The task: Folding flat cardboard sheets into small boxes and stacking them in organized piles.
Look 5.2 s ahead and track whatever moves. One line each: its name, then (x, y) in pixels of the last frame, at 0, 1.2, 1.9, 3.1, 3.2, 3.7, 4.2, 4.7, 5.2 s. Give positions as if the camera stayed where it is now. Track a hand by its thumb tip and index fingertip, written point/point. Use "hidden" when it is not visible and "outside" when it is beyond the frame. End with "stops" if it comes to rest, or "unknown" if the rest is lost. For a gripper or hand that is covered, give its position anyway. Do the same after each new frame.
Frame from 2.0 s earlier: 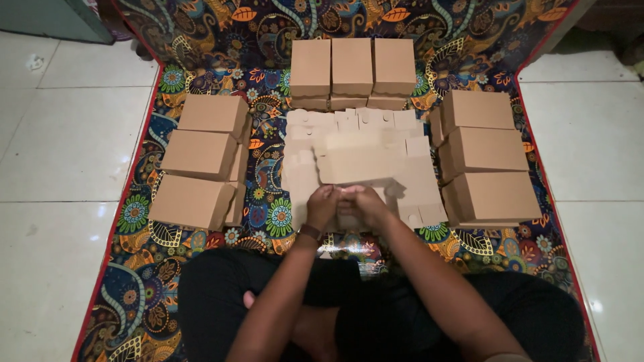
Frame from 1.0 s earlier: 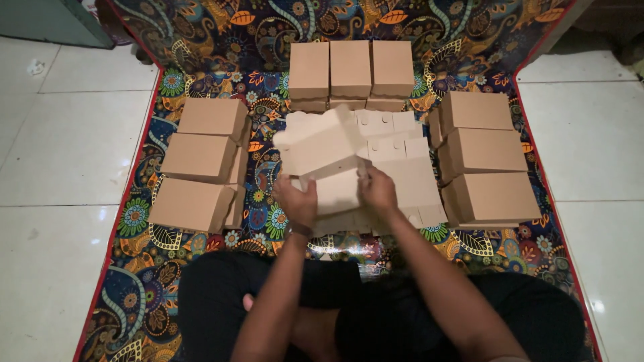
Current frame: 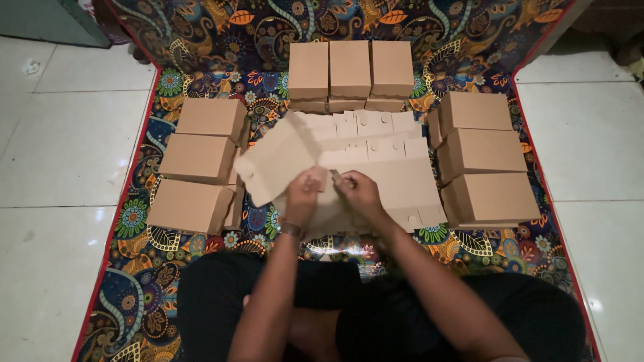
brown cardboard box with scalloped lid: (294, 176) (312, 176) (315, 182) (325, 177) (324, 180) (342, 188) (338, 183) stops
left hand: (317, 179)/(317, 173) (338, 191)/(336, 186) (352, 204)/(346, 196) (293, 164)/(276, 157) (289, 166)/(277, 157) (328, 174)/(334, 169) (317, 167)/(318, 164) (322, 169)/(325, 169) (326, 169)/(326, 170)
right hand: (334, 184)/(337, 181) (339, 191)/(347, 199) (344, 198)/(345, 200) (354, 188)/(353, 186) (352, 187)/(354, 185) (362, 145)/(358, 154) (334, 173)/(337, 170) stops

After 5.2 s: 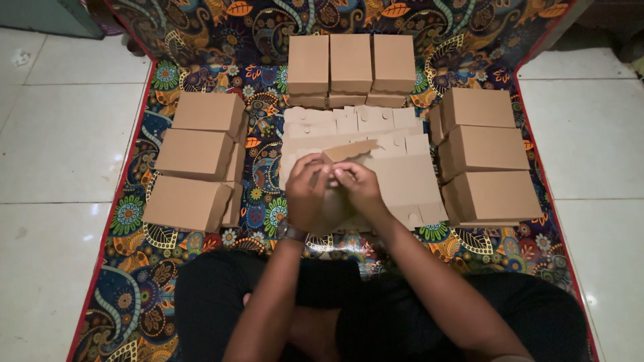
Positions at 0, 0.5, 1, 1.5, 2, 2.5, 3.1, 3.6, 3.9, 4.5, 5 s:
brown cardboard box with scalloped lid: (337, 181) (352, 179) (361, 175) (325, 178) (315, 174) (312, 171) stops
left hand: (328, 166)/(328, 167) (342, 173)/(328, 163) (334, 173)/(329, 154) (289, 162)/(276, 145) (334, 169)/(324, 169) (332, 173)/(333, 166) (330, 174)/(327, 162) (328, 174)/(327, 166) (331, 172)/(330, 166) (336, 174)/(335, 167) (336, 176)/(337, 167)
right hand: (337, 172)/(334, 167) (338, 173)/(339, 166) (339, 179)/(344, 178) (367, 161)/(367, 154) (347, 164)/(344, 161) (340, 167)/(340, 165) (341, 167)/(341, 165) (341, 169)/(341, 169) (341, 168)/(341, 168) (339, 169)/(338, 166) (337, 177)/(340, 167)

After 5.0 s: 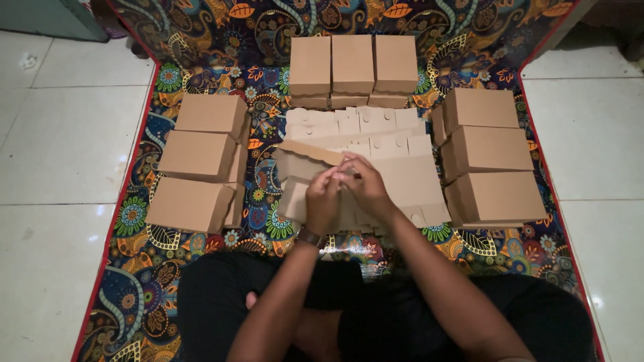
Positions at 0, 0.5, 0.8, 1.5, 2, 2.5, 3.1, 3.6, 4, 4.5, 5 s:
brown cardboard box with scalloped lid: (310, 173) (342, 171) (337, 177) (335, 188) (336, 187) (333, 185) (330, 185) (339, 96) (334, 55) (330, 48) (330, 48)
left hand: (338, 176)/(339, 168) (312, 172)/(289, 145) (305, 178)/(301, 149) (307, 196)/(313, 181) (305, 204)/(313, 186) (327, 200)/(308, 180) (324, 201)/(310, 171) (293, 160)/(278, 143) (299, 150)/(288, 136) (296, 151)/(286, 136) (340, 224)/(339, 202)
right hand: (338, 177)/(341, 167) (377, 162)/(382, 135) (370, 170)/(369, 145) (368, 203)/(359, 185) (366, 211)/(356, 197) (349, 206)/(341, 199) (345, 193)/(354, 181) (356, 112)/(365, 110) (345, 62)/(360, 61) (359, 63)/(374, 55) (385, 224)/(380, 212)

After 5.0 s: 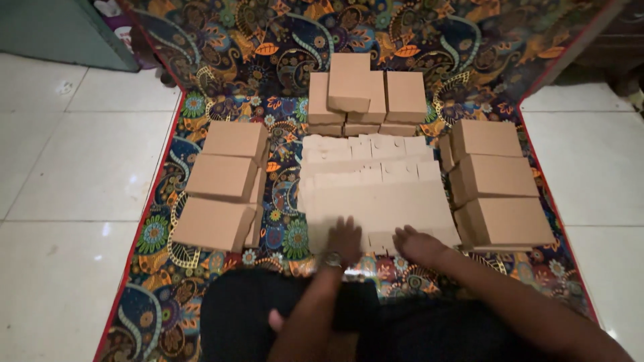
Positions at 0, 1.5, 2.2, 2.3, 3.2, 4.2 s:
flat die-cut cardboard sheet: (376, 207) (377, 216) (377, 219) (378, 218) (375, 212) (364, 216)
left hand: (360, 252)/(358, 231) (344, 249)/(333, 230) (364, 242)/(352, 227) (366, 240)/(351, 226) (365, 252)/(359, 241) (348, 231)/(331, 221)
right hand: (405, 253)/(400, 241) (395, 270)/(395, 254) (387, 245)/(389, 244) (390, 252)/(389, 251) (398, 251)/(396, 245) (413, 223)/(423, 218)

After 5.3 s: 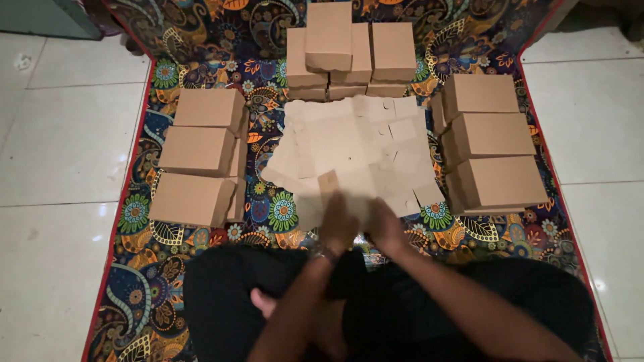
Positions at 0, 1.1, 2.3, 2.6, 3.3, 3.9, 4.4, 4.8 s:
flat die-cut cardboard sheet: (344, 166) (347, 169) (352, 182) (351, 191) (349, 202) (350, 212) (349, 206) (351, 200)
left hand: (357, 212)/(340, 190) (319, 190)/(326, 188) (334, 198)/(334, 192) (331, 206)/(332, 198) (333, 179)/(311, 180) (339, 193)/(339, 182) (324, 177)/(307, 168) (331, 171)/(332, 157)
right hand: (372, 213)/(368, 206) (364, 208)/(367, 196) (374, 203)/(370, 186) (375, 206)/(370, 198) (373, 198)/(388, 175) (367, 207)/(365, 187) (374, 177)/(383, 168) (363, 164)/(372, 162)

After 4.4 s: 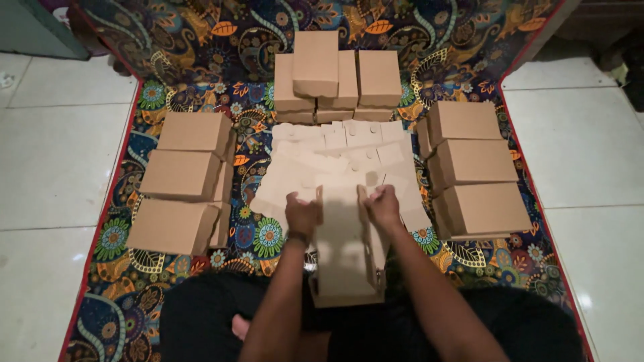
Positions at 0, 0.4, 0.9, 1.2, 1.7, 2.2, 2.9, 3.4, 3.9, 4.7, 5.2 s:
flat die-cut cardboard sheet: (343, 229) (345, 223) (346, 222) (342, 208) (342, 209) (343, 200) (344, 199) (344, 213) (345, 212) (345, 224) (344, 219)
left hand: (319, 201)/(302, 191) (325, 194)/(326, 180) (316, 190)/(317, 170) (328, 194)/(322, 165) (334, 249)/(329, 233) (321, 235)/(322, 225) (330, 251)/(329, 214) (315, 209)/(309, 182) (332, 241)/(331, 210) (304, 257)/(319, 230) (333, 259)/(328, 220)
right hand: (369, 200)/(377, 191) (357, 188)/(366, 185) (377, 189)/(379, 170) (381, 174)/(386, 153) (366, 282)/(348, 254) (361, 234)/(359, 227) (362, 251)/(353, 222) (363, 231)/(355, 221) (360, 236)/(365, 215) (390, 203)/(396, 201) (395, 190)/(391, 186)

